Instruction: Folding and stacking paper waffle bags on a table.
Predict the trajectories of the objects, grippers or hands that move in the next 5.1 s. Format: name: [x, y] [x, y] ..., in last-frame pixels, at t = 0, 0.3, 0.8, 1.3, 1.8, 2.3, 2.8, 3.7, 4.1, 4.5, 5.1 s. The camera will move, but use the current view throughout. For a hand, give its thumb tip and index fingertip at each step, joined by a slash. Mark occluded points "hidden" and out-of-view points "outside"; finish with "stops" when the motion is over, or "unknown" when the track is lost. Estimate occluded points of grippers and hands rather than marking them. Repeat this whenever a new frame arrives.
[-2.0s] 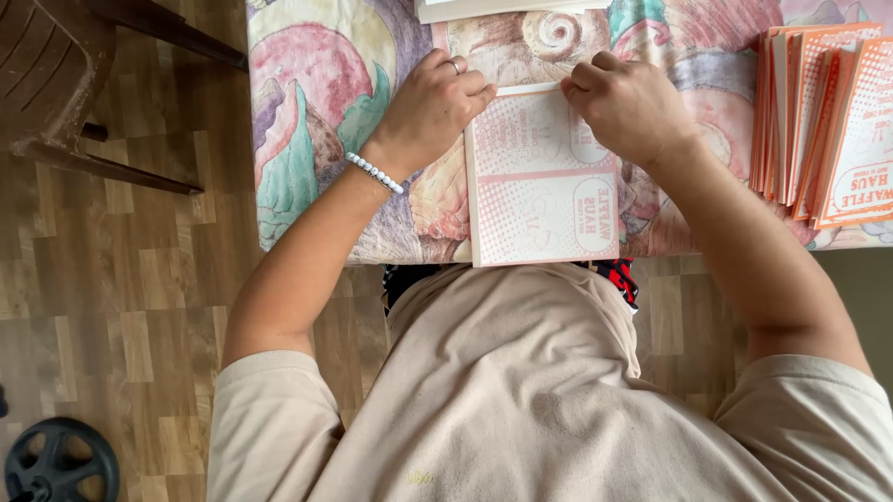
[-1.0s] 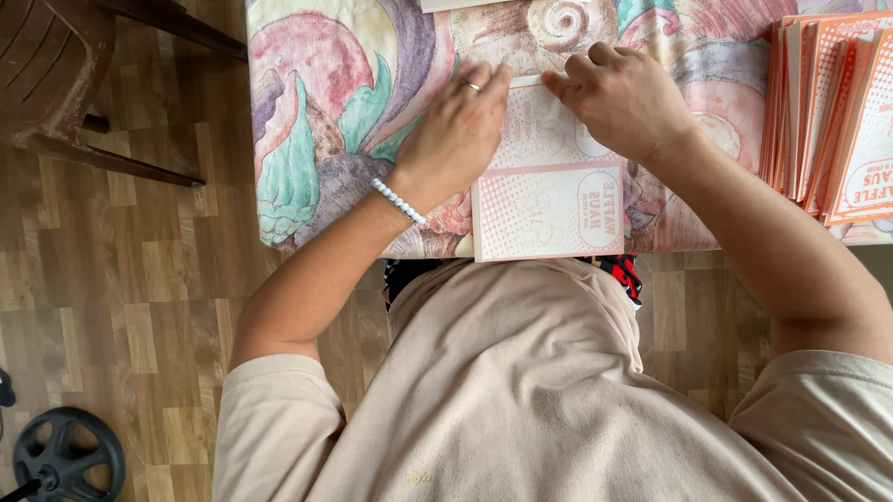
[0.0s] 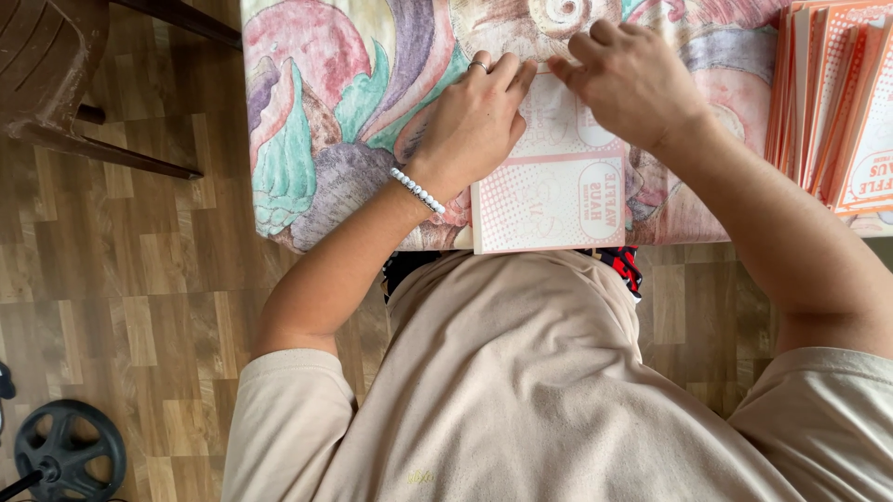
orange and white paper waffle bag: [547, 160] [548, 156] [542, 165] [557, 177] [553, 168] [554, 167] [555, 167] [554, 166] [565, 174] [602, 139] [597, 147]
left hand: [520, 110]/[532, 62] [520, 106]/[530, 65] [509, 85]/[513, 77] [516, 91]/[537, 73] [499, 74]/[503, 95] [505, 85]/[501, 107] [500, 84]/[501, 111] [529, 98]/[525, 73] [542, 104]/[535, 85] [476, 151]/[488, 124] [490, 149]/[489, 129]
right hand: [561, 74]/[560, 62] [649, 63]/[622, 55] [639, 120]/[665, 63] [600, 108]/[620, 37] [585, 75]/[574, 56] [575, 69]/[572, 64] [589, 71]/[569, 68] [648, 83]/[640, 35] [609, 155]/[643, 79] [644, 126]/[670, 118] [641, 144]/[668, 137]

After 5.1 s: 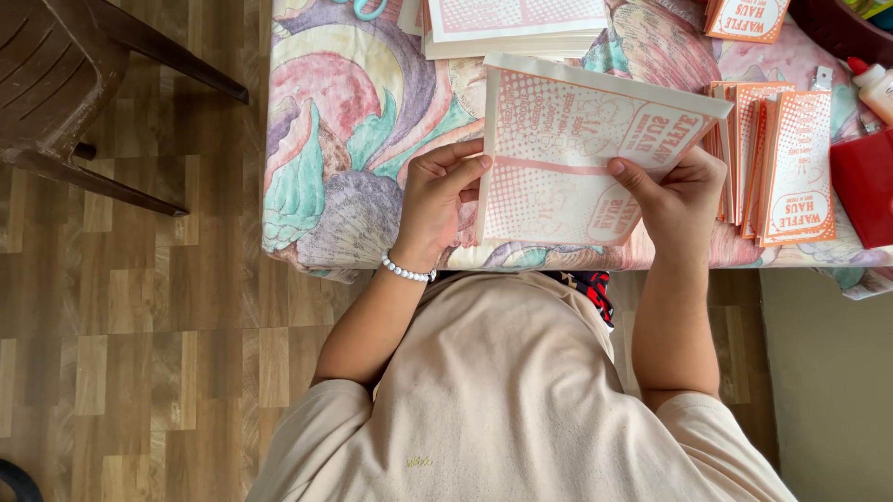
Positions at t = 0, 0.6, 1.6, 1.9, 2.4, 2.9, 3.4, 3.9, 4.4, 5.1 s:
orange and white paper waffle bag: [579, 162] [552, 233] [578, 210] [559, 212] [555, 226] [562, 234] [566, 219] [530, 145] [519, 163] [522, 163]
left hand: [491, 160]/[490, 145] [489, 163]/[490, 169] [530, 182]/[530, 152] [533, 182]/[542, 166] [528, 191]/[521, 141] [517, 198]/[514, 159] [515, 184]/[518, 177] [460, 150]/[460, 142] [474, 184]/[489, 151] [479, 197]/[484, 147]
right hand: [614, 162]/[634, 157] [753, 207]/[774, 98] [593, 196]/[636, 113] [592, 196]/[615, 182] [616, 227]/[626, 214] [628, 196]/[660, 122] [613, 155]/[638, 105] [479, 172]/[481, 171] [491, 204]/[492, 207] [518, 200]/[512, 204]

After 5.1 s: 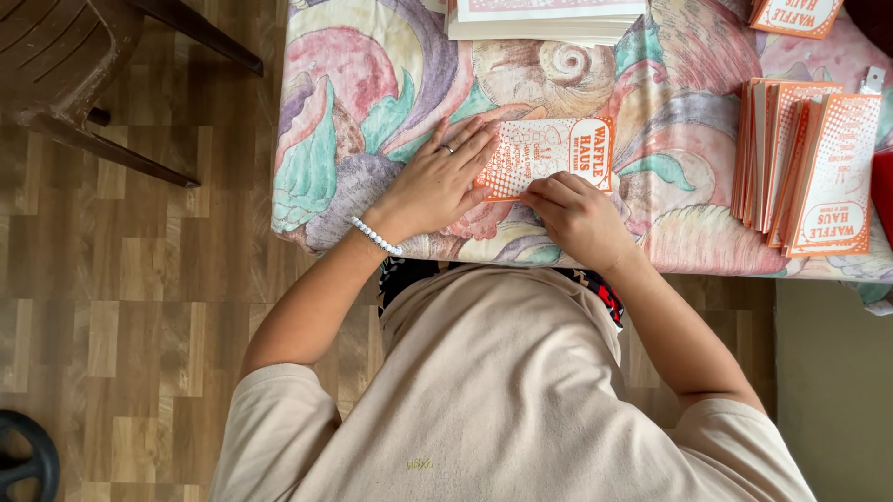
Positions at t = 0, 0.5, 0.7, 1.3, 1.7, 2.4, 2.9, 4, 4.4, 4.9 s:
orange and white paper waffle bag: [541, 158] [544, 159] [543, 163] [544, 163] [539, 158] [542, 158] [538, 149] [847, 183] [839, 226] [839, 226]
left hand: [494, 190]/[502, 138] [496, 192]/[500, 140] [489, 198]/[498, 141] [493, 192]/[499, 134] [493, 193]/[512, 145] [489, 197]/[508, 143] [493, 185]/[521, 163] [493, 145]/[506, 110] [476, 126]/[481, 98] [509, 58]/[515, 16]
right hand: [535, 196]/[528, 199] [547, 194]/[537, 198] [533, 176]/[516, 164] [579, 145]/[580, 118] [564, 200]/[541, 192] [590, 142]/[584, 127] [544, 129]/[545, 95] [871, 108]/[891, 88] [561, 19]/outside outside

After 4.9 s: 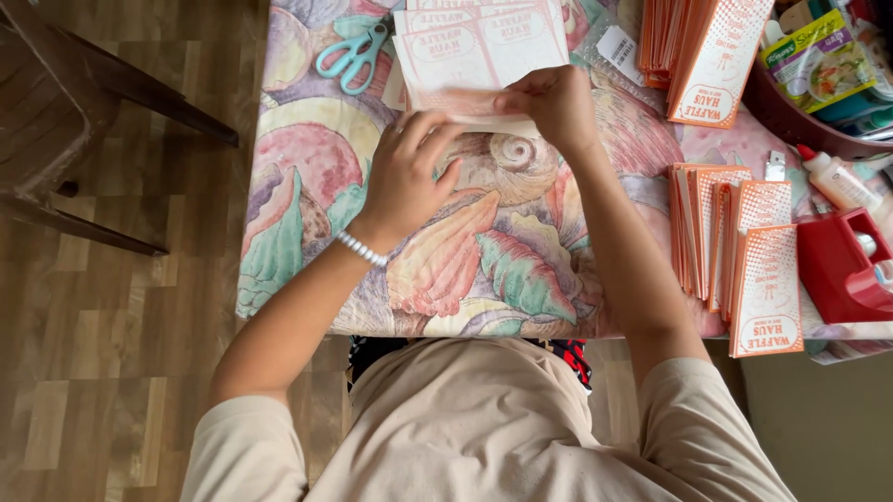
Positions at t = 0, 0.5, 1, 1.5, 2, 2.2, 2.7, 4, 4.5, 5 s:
bunch of unfolded waffle bag sheets: [481, 59] [503, 53] [525, 72] [508, 61] [507, 69] [504, 52] [529, 109] [353, 265] [357, 231] [497, 190]
single unfolded waffle bag sheet: hidden hidden hidden hidden hidden hidden [434, 196] [496, 92] [485, 83] [485, 83]
left hand: [459, 158]/[461, 126] [476, 95]/[472, 113] [480, 103]/[478, 92] [483, 89]/[467, 109] [483, 96]/[470, 72] [498, 107]/[479, 32] [501, 139]/[477, 105] [313, 265]/[301, 219] [342, 236]/[335, 207] [441, 172]/[435, 163]
right hand: [496, 97]/[500, 95] [528, 60]/[528, 56] [499, 105]/[496, 83] [524, 65]/[522, 80] [509, 94]/[513, 96] [517, 70]/[521, 76] [474, 217]/[468, 200] [489, 103]/[490, 6] [486, 225]/[461, 98] [552, 190]/[576, 179]

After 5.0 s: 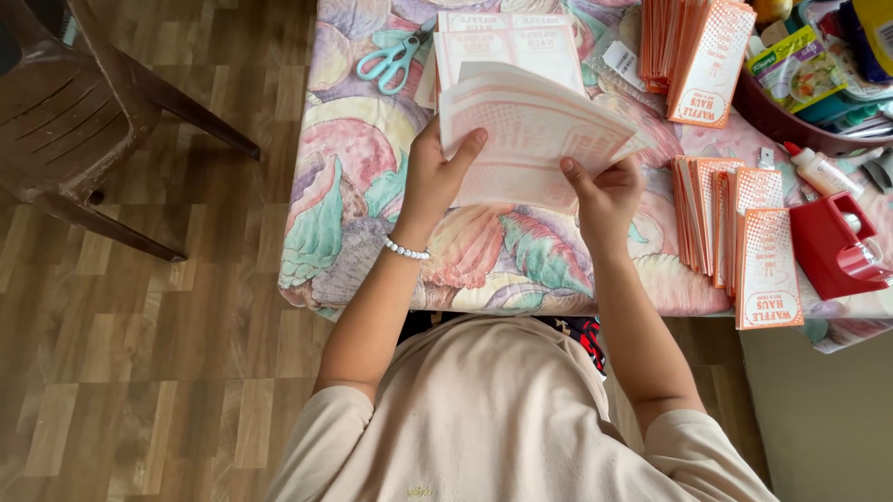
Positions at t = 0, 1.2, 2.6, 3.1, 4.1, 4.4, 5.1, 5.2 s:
bunch of unfolded waffle bag sheets: [533, 139] [545, 152] [527, 174] [531, 175] [543, 239] [529, 250] stops
left hand: [485, 127]/[478, 121] [478, 139]/[486, 140] [450, 157]/[461, 153] [453, 159]/[463, 154] [468, 207]/[460, 175] [454, 191]/[462, 189] [455, 198]/[459, 199] [457, 197]/[462, 199]
right hand: [570, 165]/[591, 155] [582, 160]/[595, 150] [571, 177]/[591, 176] [577, 182]/[602, 170] [565, 172]/[556, 174] [535, 190]/[532, 186] [525, 192]/[530, 194] [527, 193]/[532, 196]

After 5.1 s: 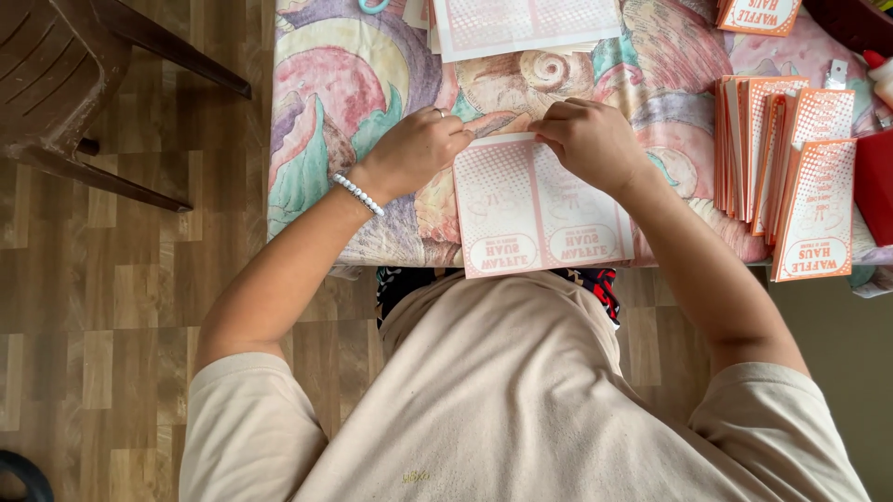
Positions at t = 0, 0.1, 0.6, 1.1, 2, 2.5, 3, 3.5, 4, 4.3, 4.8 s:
left hand: [455, 145]/[459, 146] [457, 144]/[463, 145] [461, 145]/[465, 153] [474, 144]/[469, 101] [461, 129]/[474, 133] [464, 142]/[473, 142] [460, 136]/[471, 141] [459, 131]/[455, 145] [463, 127]/[457, 139] [449, 148]/[454, 146] [480, 163]/[504, 114]
right hand: [536, 135]/[542, 136] [538, 136]/[544, 140] [546, 150]/[556, 155] [550, 129]/[541, 132] [551, 125]/[547, 140] [556, 138]/[511, 125] [543, 139]/[503, 128] [541, 142]/[499, 135] [536, 141]/[495, 134] [538, 139]/[493, 132] [539, 140]/[509, 128]

